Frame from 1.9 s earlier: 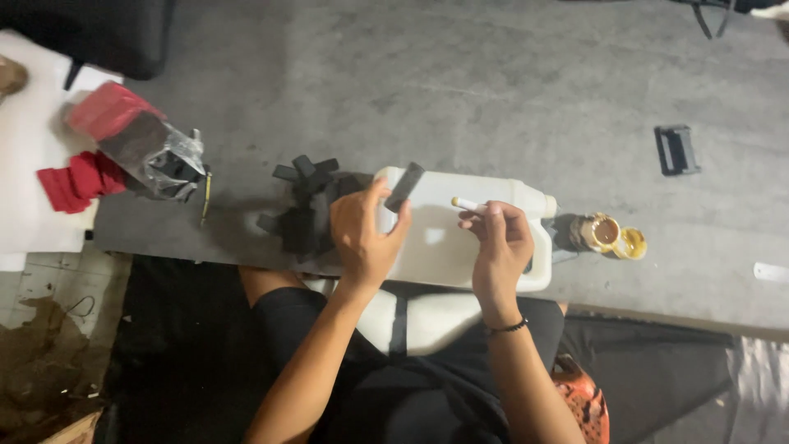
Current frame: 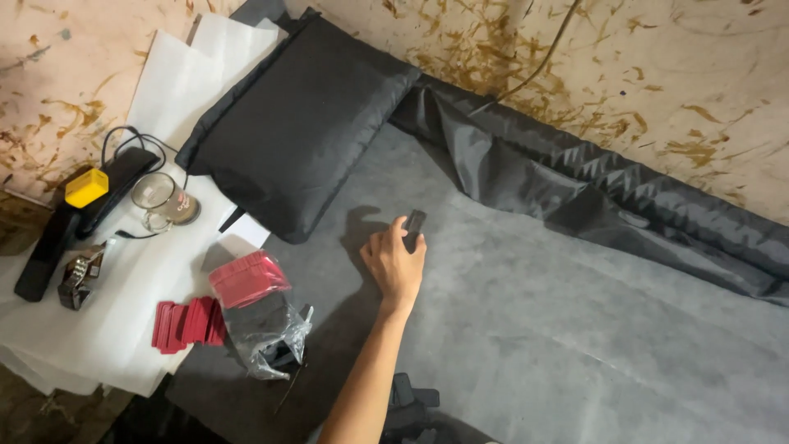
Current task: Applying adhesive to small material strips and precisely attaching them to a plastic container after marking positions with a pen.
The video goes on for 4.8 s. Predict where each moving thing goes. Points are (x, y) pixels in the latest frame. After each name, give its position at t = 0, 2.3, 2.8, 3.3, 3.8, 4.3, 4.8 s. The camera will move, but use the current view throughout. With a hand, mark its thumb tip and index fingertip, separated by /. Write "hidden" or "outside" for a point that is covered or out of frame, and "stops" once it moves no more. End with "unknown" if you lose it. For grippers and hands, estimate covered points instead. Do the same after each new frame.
left hand: (416, 240)/(404, 221) (403, 245)/(397, 211) (397, 241)/(396, 209) (408, 277)/(409, 266) outside outside outside

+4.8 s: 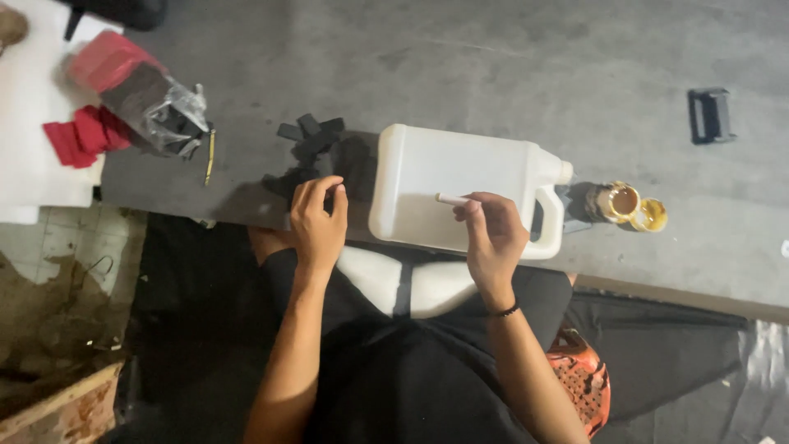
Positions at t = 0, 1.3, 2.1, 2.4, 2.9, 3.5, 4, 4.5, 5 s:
black rectangular strip: hidden (448, 189) (495, 205) (494, 202) (498, 202) stops
white glue applicator stick: (455, 200) (518, 202) (534, 227) (592, 233) (656, 220) (649, 209) (650, 209) (722, 214) (668, 222)
left hand: (338, 186)/(339, 180) (449, 182)/(451, 169) (489, 217)/(490, 197) (483, 214)/(485, 195) (482, 210)/(481, 196) (477, 207)/(479, 195) (477, 207)/(477, 199) (480, 206)/(482, 198) (479, 207)/(483, 200)
right hand: (473, 202)/(473, 196) (540, 207)/(530, 201) (541, 235)/(546, 225) (599, 239)/(603, 232) (664, 225)/(682, 228) (650, 209)/(664, 207) (659, 208)/(671, 205) (749, 218)/(749, 219) (684, 223)/(699, 223)

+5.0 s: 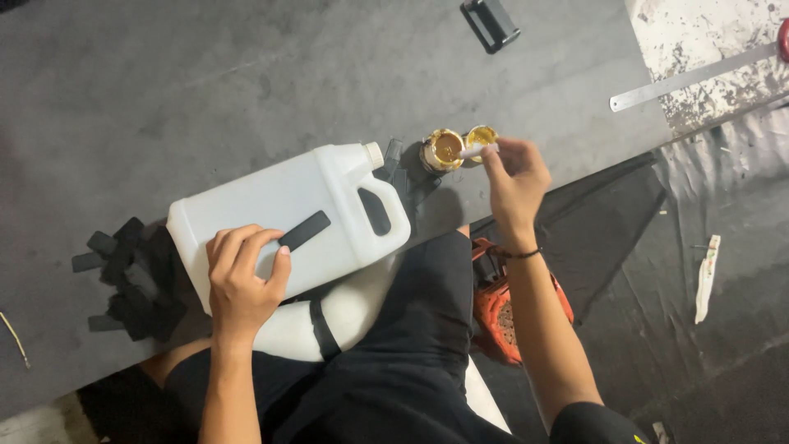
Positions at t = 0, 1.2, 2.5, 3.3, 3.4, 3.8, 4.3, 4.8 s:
white glue applicator stick: (477, 150) (482, 149) (496, 133) (311, 223) (309, 224) (309, 223) (293, 239) (304, 240)
right hand: (489, 144)/(501, 137) (495, 147)/(500, 142) (514, 134)/(518, 127) (321, 222)/(335, 207) (317, 225)/(328, 212) (319, 226)/(313, 225) (306, 241)/(297, 241) (317, 241)/(310, 243)

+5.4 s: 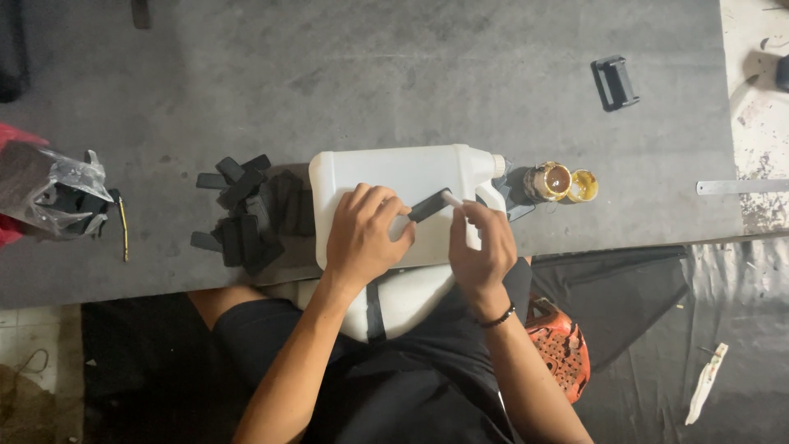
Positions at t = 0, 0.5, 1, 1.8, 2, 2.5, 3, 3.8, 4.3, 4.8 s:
black rectangular strip: (430, 205) (430, 203) (429, 203) (429, 204) (429, 203) (430, 203) (427, 203) (413, 198) (412, 202) (416, 208)
white glue applicator stick: (455, 202) (437, 205) (454, 194) (464, 195) (457, 206) (431, 222) (458, 207) (437, 225) (449, 214) (458, 207)
left hand: (417, 223)/(403, 216) (418, 221)/(402, 215) (416, 222)/(401, 217) (414, 222)/(401, 217) (414, 222)/(401, 217) (415, 222)/(402, 217) (414, 223)/(401, 219) (376, 189)/(420, 151) (379, 207)/(409, 165) (398, 223)/(405, 186)
right hand: (459, 211)/(457, 209) (440, 210)/(436, 209) (464, 198)/(463, 195) (474, 200)/(474, 196) (465, 211)/(463, 209) (443, 225)/(439, 224) (472, 212)/(472, 213) (446, 228)/(454, 223) (457, 217)/(463, 212) (468, 212)/(472, 207)

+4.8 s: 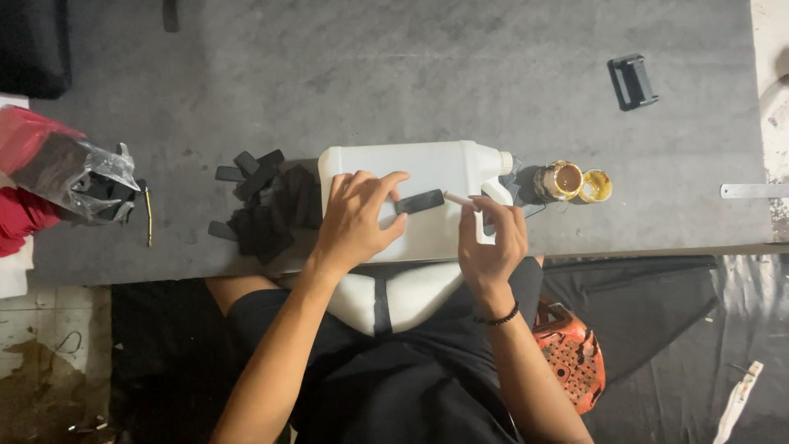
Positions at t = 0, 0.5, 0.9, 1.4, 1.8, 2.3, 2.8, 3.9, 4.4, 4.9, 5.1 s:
white glue applicator stick: (460, 200) (453, 205) (454, 204) (453, 204) (460, 197) (584, 185) (610, 184) (706, 195) (627, 192) (451, 196) (454, 197)
right hand: (470, 205)/(473, 200) (463, 209)/(462, 205) (465, 209)/(465, 204) (465, 209)/(463, 205) (474, 203)/(472, 199) (597, 188)/(604, 189) (624, 189)/(631, 189) (719, 207)/(733, 213) (638, 209)/(651, 211) (462, 202)/(468, 199) (462, 204)/(464, 202)

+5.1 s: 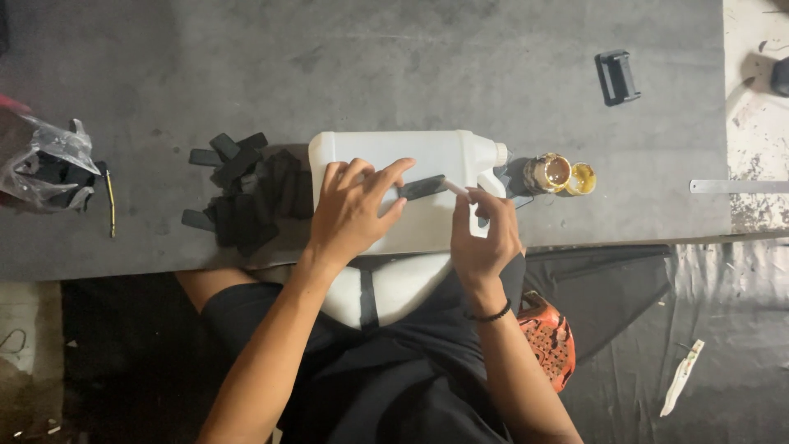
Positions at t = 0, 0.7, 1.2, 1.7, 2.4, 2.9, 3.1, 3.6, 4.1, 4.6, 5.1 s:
white glue applicator stick: (456, 189) (444, 185) (439, 184) (453, 180) (460, 193) (450, 193) (432, 192) (429, 186) (449, 192) (456, 184) (428, 198)
right hand: (464, 196)/(467, 194) (451, 194)/(453, 190) (451, 190)/(451, 187) (462, 185)/(463, 183) (469, 197)/(472, 195) (460, 199)/(459, 197) (444, 198)/(440, 196) (439, 192)/(436, 188) (457, 201)/(454, 201) (467, 188)/(466, 187) (438, 204)/(435, 202)

